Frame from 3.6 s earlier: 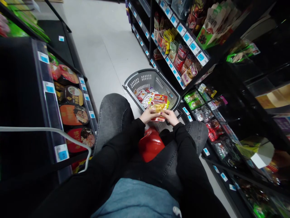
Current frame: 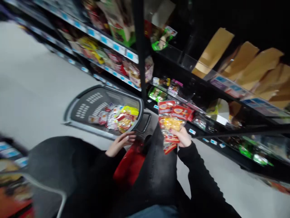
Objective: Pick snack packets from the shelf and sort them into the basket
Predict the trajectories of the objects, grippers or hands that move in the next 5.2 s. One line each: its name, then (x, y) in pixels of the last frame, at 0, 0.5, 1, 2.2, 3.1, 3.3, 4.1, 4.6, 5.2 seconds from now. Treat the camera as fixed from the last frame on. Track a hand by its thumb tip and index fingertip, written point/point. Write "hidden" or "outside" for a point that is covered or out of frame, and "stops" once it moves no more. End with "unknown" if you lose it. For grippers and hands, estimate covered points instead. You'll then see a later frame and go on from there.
bunch of red and yellow snack packets: (172, 124) (110, 136) (111, 136) (114, 138) (115, 138) (115, 137) (114, 137) (110, 132) (111, 135)
left hand: (130, 137)/(134, 133) (103, 132)/(110, 130) (104, 135)/(108, 129) (115, 137)/(116, 137) (118, 137)/(114, 142) (116, 136)/(115, 140) (111, 138)/(107, 130) (115, 137)/(101, 127) (110, 134)/(111, 136)
right hand: (168, 130)/(169, 124) (104, 144)/(110, 134) (114, 132)/(117, 130) (116, 137)/(117, 134) (119, 138)/(120, 135) (117, 138)/(118, 133) (130, 122)/(132, 122) (116, 133)/(120, 128) (118, 129)/(122, 126)

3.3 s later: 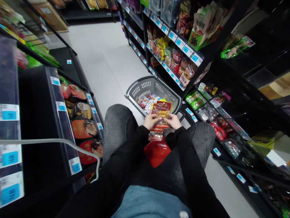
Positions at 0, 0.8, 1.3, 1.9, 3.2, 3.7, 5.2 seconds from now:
left hand: (162, 118)/(159, 120) (158, 117)/(156, 110) (161, 118)/(155, 106) (160, 114)/(158, 116) (164, 119)/(160, 121) (163, 118)/(158, 122) (165, 122)/(164, 119)
right hand: (162, 120)/(162, 117) (172, 112)/(172, 113) (164, 115)/(166, 113) (166, 113)/(167, 112) (163, 116)/(163, 117) (162, 121)/(164, 120) (165, 117)/(167, 117)

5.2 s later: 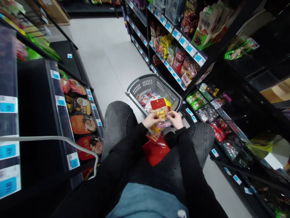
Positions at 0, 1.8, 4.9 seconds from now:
left hand: (165, 121)/(165, 118) (158, 110)/(156, 103) (163, 117)/(163, 119)

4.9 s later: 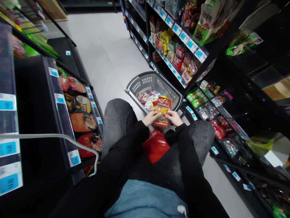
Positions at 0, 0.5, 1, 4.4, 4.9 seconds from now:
bunch of red and yellow snack packets: (162, 111) (161, 110) (161, 111) (158, 106) (158, 106)
left hand: (163, 115)/(162, 117) (161, 113)/(160, 118) (159, 109)/(158, 111) unknown

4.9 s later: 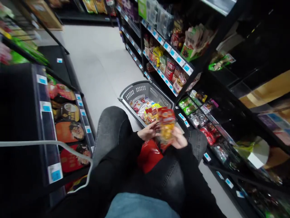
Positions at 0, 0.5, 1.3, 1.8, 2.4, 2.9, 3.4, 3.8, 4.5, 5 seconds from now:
bunch of red-topped clear snack packets: (166, 127) (144, 119) (149, 117) (149, 119) (152, 120) stops
left hand: (153, 130)/(163, 122) (146, 120)/(148, 115) (150, 119)/(141, 110) (151, 119)/(152, 117) (150, 120)/(152, 121) (152, 120)/(155, 119) (150, 119)/(151, 122) (154, 122)/(155, 120) (154, 124)/(155, 121) (154, 123)/(153, 123)

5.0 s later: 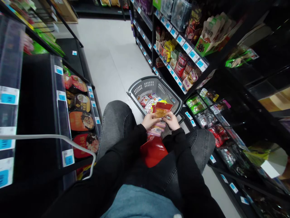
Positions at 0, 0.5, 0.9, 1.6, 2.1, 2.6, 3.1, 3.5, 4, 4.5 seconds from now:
left hand: (162, 119)/(161, 118) (161, 118)/(157, 105) (161, 116)/(151, 101) (160, 115)/(160, 116) (160, 115)/(160, 118) (162, 117)/(161, 120) (160, 116)/(161, 118) (162, 118)/(162, 119) (162, 120)/(163, 118) (159, 117)/(157, 105)

